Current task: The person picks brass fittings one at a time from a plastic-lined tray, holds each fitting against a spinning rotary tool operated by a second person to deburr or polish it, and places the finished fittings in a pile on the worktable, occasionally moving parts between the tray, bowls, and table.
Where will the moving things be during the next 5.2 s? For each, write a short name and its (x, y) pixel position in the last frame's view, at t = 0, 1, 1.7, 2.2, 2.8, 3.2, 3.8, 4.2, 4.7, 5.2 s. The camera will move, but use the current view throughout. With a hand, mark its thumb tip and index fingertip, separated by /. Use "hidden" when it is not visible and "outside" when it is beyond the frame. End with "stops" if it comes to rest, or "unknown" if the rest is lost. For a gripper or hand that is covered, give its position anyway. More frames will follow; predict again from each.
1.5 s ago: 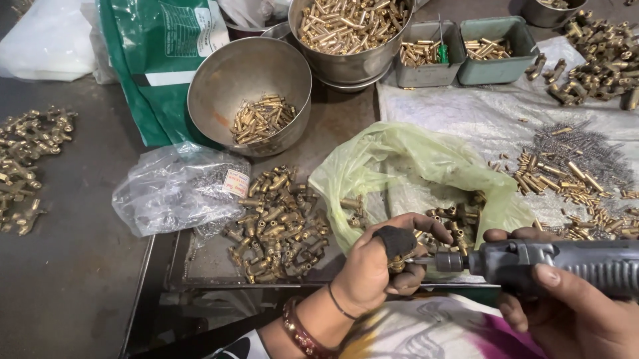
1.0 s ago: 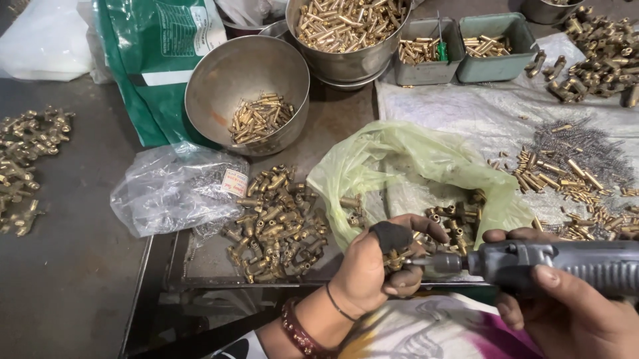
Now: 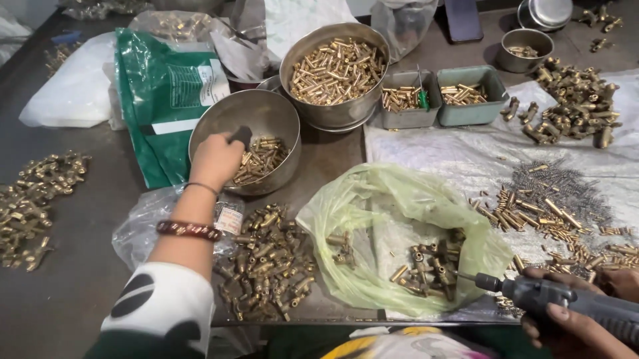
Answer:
grey pneumatic rotary tool: (577, 307) (591, 313) (572, 355) outside outside outside outside (563, 348) (566, 328) (563, 331)
cross-shaped brass fitting: hidden hidden (409, 271) (406, 277) (398, 269) (397, 278) (395, 288) stops
left hand: (239, 140)/(239, 141) (398, 267)/(405, 264) (415, 241)/(431, 261) (399, 243)/(418, 240) (392, 253)/(399, 241) (400, 248)/(425, 275) (404, 253)/(428, 277) (410, 259)/(440, 285) (403, 251)/(444, 275) (405, 254)/(441, 267)
right hand: (548, 305)/(540, 279) (563, 316)/(551, 283) outside/(532, 310) outside/(505, 316) outside/(513, 317) outside/(510, 318) outside/(508, 321) outside/(518, 312) (549, 347)/(526, 289) (539, 348)/(522, 291)

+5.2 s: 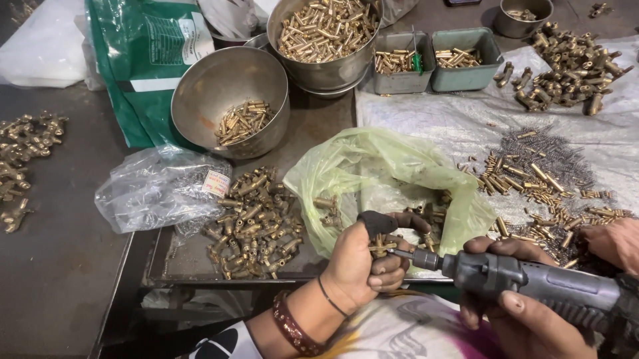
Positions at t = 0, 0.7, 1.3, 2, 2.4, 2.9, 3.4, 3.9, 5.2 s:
grey pneumatic rotary tool: (537, 283) (541, 284) (508, 225) (502, 243) (502, 243) (502, 243) (502, 243) (514, 234) (570, 299)
cross-shaped brass fitting: (380, 246) (373, 240) (381, 235) (410, 256) (411, 262) (355, 228) hidden hidden hidden
left hand: (389, 217)/(424, 229) (378, 210)/(401, 224) (379, 206)/(403, 222) (407, 235)/(408, 265) (415, 233)/(415, 259) (359, 211)/(365, 208) (402, 230)/(416, 237) (478, 280)/(477, 218) (403, 204)/(439, 238)
right hand: (513, 302)/(501, 251) (527, 310)/(514, 251) (509, 244)/(502, 243) (414, 275)/(424, 268) (421, 259)/(428, 264) (525, 275)/(522, 270) (610, 242)/(585, 245) (630, 234)/(603, 199) (523, 321)/(531, 265)

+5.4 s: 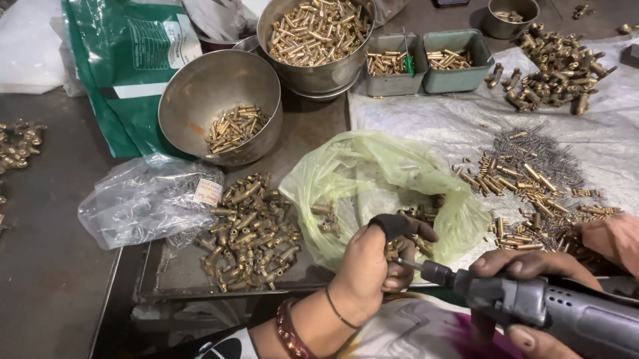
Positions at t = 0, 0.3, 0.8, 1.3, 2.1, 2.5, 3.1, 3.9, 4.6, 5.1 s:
grey pneumatic rotary tool: (559, 307) (551, 307) (560, 283) (558, 288) (593, 245) (574, 260) (565, 263) (566, 247) (574, 250) (578, 250)
cross-shaped brass fitting: (394, 249) (392, 248) (390, 250) (391, 247) (373, 231) (385, 213) hidden hidden hidden hidden
small bunch of brass fittings: (326, 216) (326, 216) (326, 216) (326, 216) (326, 216) (326, 216) (326, 216) (322, 199) (318, 184) hidden
left hand: (398, 220)/(431, 240) (387, 216)/(417, 226) (384, 219)/(412, 223) (383, 226)/(409, 218) (375, 205)/(386, 200) (393, 190)/(403, 202) (238, 119)/(228, 127) (332, 227)/(341, 217) (305, 198)/(315, 174) (297, 197)/(306, 165)
right hand: (504, 325)/(517, 270) (490, 324)/(505, 270) (531, 293)/(513, 243) (522, 301)/(507, 248) (590, 245)/(587, 233) (552, 260)/(552, 239) (548, 265)/(540, 248) (554, 251)/(546, 235) (552, 254)/(554, 233) (555, 253)/(560, 232)

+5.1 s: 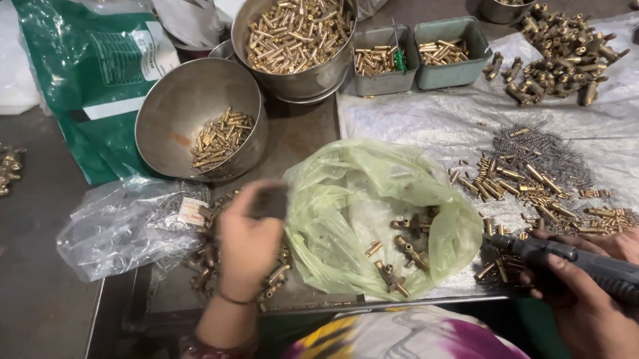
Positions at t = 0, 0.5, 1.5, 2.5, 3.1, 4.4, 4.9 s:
grey pneumatic rotary tool: (579, 263) (574, 267) (575, 273) (566, 320) (564, 312) outside outside
brass valve fitting: hidden hidden hidden (390, 263) (382, 264) (396, 311) (386, 300)
left hand: (277, 221)/(284, 186) (427, 206)/(446, 189) (399, 208)/(405, 202) (397, 233)/(410, 248) (391, 229)/(426, 257) (425, 284)/(459, 319) (400, 259)/(427, 286)
right hand: (556, 261)/(561, 237) (544, 266)/(538, 238) (535, 270)/(536, 240) (504, 339)/(518, 275) (523, 340)/(515, 272) outside outside

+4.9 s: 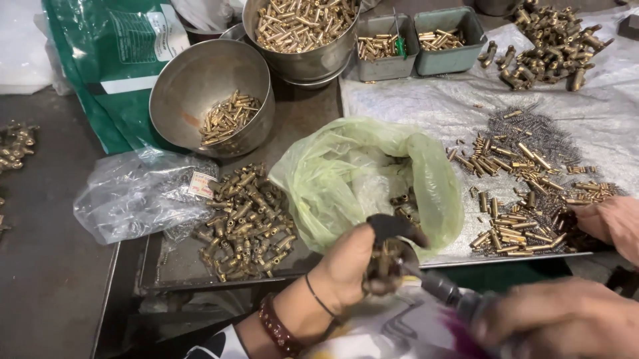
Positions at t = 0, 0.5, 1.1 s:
grey pneumatic rotary tool: (504, 327) (547, 311) (532, 316)
brass valve fitting: (385, 261) (380, 241) (384, 243)
left hand: (400, 224)/(424, 248) (379, 214)/(402, 223) (389, 220)/(406, 234)
right hand: (540, 338)/(529, 333) (482, 324)/(521, 254) (468, 324)/(488, 278)

